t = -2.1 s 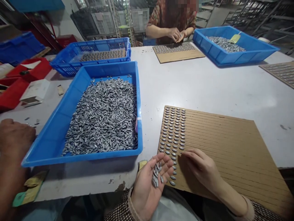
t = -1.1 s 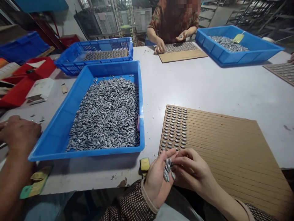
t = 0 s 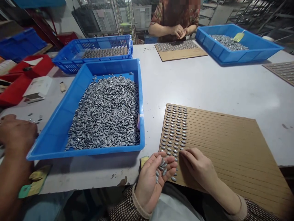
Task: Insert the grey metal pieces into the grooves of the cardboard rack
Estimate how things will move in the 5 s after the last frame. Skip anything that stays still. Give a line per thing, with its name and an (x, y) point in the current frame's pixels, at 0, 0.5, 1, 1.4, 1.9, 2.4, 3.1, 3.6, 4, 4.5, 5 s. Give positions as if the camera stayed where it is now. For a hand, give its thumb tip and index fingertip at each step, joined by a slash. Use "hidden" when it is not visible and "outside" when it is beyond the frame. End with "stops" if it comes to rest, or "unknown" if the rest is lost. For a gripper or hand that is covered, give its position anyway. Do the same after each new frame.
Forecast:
first handful of grey metal pieces: (161, 168) (163, 168) (166, 168) (167, 168) (163, 171) (163, 166) (153, 170) (162, 175) hidden hidden hidden
grey oval metal piece: hidden hidden (177, 166) (181, 173) (181, 157) stops
left hand: (162, 157)/(164, 155) (173, 161)/(173, 158) (178, 165)/(176, 163) (182, 168)/(178, 168) (164, 154)/(166, 161) (175, 162)/(173, 160) (158, 160)/(160, 155) (164, 160)/(164, 165) (172, 164)/(172, 160) (178, 171)/(175, 169) (177, 172)/(183, 169)
right hand: (185, 156)/(181, 154) (186, 161)/(182, 157) (187, 172)/(179, 170) (189, 180)/(182, 180) (187, 161)/(181, 160) (187, 161)/(180, 159) (193, 169)/(186, 164) (188, 167)/(179, 163) (187, 170)/(182, 166) (184, 174)/(179, 170) (186, 177)/(180, 172)

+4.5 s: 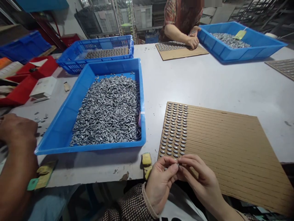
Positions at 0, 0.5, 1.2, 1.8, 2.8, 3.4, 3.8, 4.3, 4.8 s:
first handful of grey metal pieces: hidden hidden (160, 176) hidden (153, 177) (161, 177) (166, 177) (145, 171) (159, 182)
grey oval metal piece: (177, 161) (179, 164) (181, 162) hidden (183, 162) stops
grey oval metal piece: hidden hidden hidden hidden hidden hidden (179, 172) (188, 171) (182, 172)
left hand: (178, 165)/(175, 163) (177, 166)/(183, 163) (163, 160)/(164, 162) (177, 168)/(177, 166) (155, 169)/(158, 160) (171, 171)/(172, 170) (180, 175)/(176, 174) (154, 167)/(154, 158) (161, 170)/(168, 166)
right hand: (184, 168)/(178, 164) (186, 172)/(180, 166) (187, 168)/(180, 164) (187, 173)/(182, 168) (188, 173)/(181, 170) (189, 173)/(182, 169) (186, 181)/(181, 175) (196, 182)/(188, 175) (188, 177)/(180, 173)

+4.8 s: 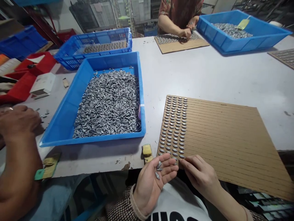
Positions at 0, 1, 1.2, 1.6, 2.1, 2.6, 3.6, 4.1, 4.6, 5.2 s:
first handful of grey metal pieces: (158, 170) (169, 175) (161, 178) hidden hidden hidden (176, 110) (176, 107) hidden hidden
grey oval metal piece: hidden (170, 165) (189, 163) (181, 166) (180, 165) hidden hidden hidden hidden hidden
grey oval metal piece: hidden hidden hidden hidden hidden (190, 148) (188, 97) stops
grey oval metal piece: hidden hidden hidden hidden hidden hidden hidden hidden (185, 106) (189, 98)
left hand: (160, 159)/(167, 156) (168, 157)/(177, 156) (165, 160)/(168, 158) (164, 164)/(165, 162) (169, 165)/(171, 163) (193, 151)/(186, 150) (173, 105)/(177, 106) (174, 101)/(181, 101) (174, 104)/(179, 103) (178, 102)/(179, 106)
right hand: (186, 165)/(179, 162) (182, 175)/(172, 167) (195, 171)/(189, 169) (187, 171)/(179, 168) (187, 170)/(178, 167) (197, 156)/(191, 154) (192, 98)/(187, 100) (185, 109)/(180, 107) (186, 113)/(181, 115) (192, 100)/(188, 102)

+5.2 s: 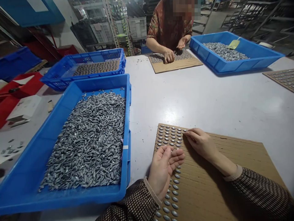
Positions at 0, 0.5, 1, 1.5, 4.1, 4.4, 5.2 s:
second handful of grey metal pieces: hidden hidden hidden hidden (76, 149) (90, 168) (177, 191)
grey oval metal piece: hidden (177, 151) (177, 152) (184, 136) stops
left hand: (170, 147)/(172, 150) (179, 154)/(176, 150) (178, 159)/(181, 156) (102, 140)/(102, 130) (77, 134)/(83, 135) (94, 150)/(102, 144) (180, 172)/(185, 166)
right hand: (188, 135)/(184, 136) (188, 139)/(184, 137) (185, 159)/(178, 156) (187, 138)/(183, 139) (204, 162)/(201, 159) (199, 171)/(196, 166) (180, 189)/(180, 191)

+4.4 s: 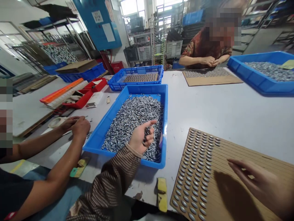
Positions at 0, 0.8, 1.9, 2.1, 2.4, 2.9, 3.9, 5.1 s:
second handful of grey metal pieces: (147, 134) (209, 176) (214, 165) (211, 163) (211, 165) (208, 166) (210, 161) (199, 153)
grey oval metal piece: hidden hidden (224, 158) (217, 153) (218, 151) (217, 143) stops
grey oval metal piece: hidden hidden hidden hidden hidden hidden (219, 156) (216, 145)
left hand: (151, 124)/(155, 123) (214, 159)/(217, 161) (223, 156)/(217, 160) (219, 156)/(215, 159) (218, 154)/(215, 156) (213, 157)/(214, 157) (218, 154)/(212, 154) (201, 144)/(205, 147)
right hand: (233, 168)/(230, 166) (214, 169)/(212, 174) (227, 158)/(225, 161) (226, 163)/(216, 154) (227, 158)/(219, 151) (222, 146)/(216, 146) (221, 157)/(217, 159) (221, 149)/(215, 148)

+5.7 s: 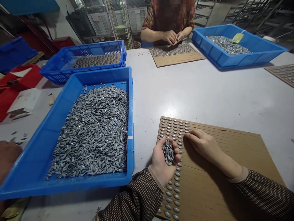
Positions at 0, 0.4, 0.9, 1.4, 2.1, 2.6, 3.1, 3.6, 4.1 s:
second handful of grey metal pieces: (169, 152) (169, 151) (169, 150) (173, 158) (177, 163) (178, 164) (177, 165) stops
grey oval metal piece: hidden hidden (192, 139) (186, 138) stops
grey oval metal piece: hidden hidden hidden hidden hidden (185, 152) (187, 143) stops
left hand: (167, 138)/(171, 141) (165, 137)/(169, 140) (167, 139)/(171, 136) (172, 144)/(178, 143) (176, 147)/(184, 145) (180, 149)/(185, 147) (179, 148)/(184, 148) (182, 150)/(187, 151) (181, 150)/(187, 152)
right hand: (191, 137)/(185, 137) (181, 165)/(176, 160) (196, 143)/(192, 142) (192, 142)/(186, 139) (192, 156)/(185, 155) (191, 155)/(184, 156) (192, 146)/(187, 145) (191, 144)/(186, 144) (191, 146)/(187, 146)

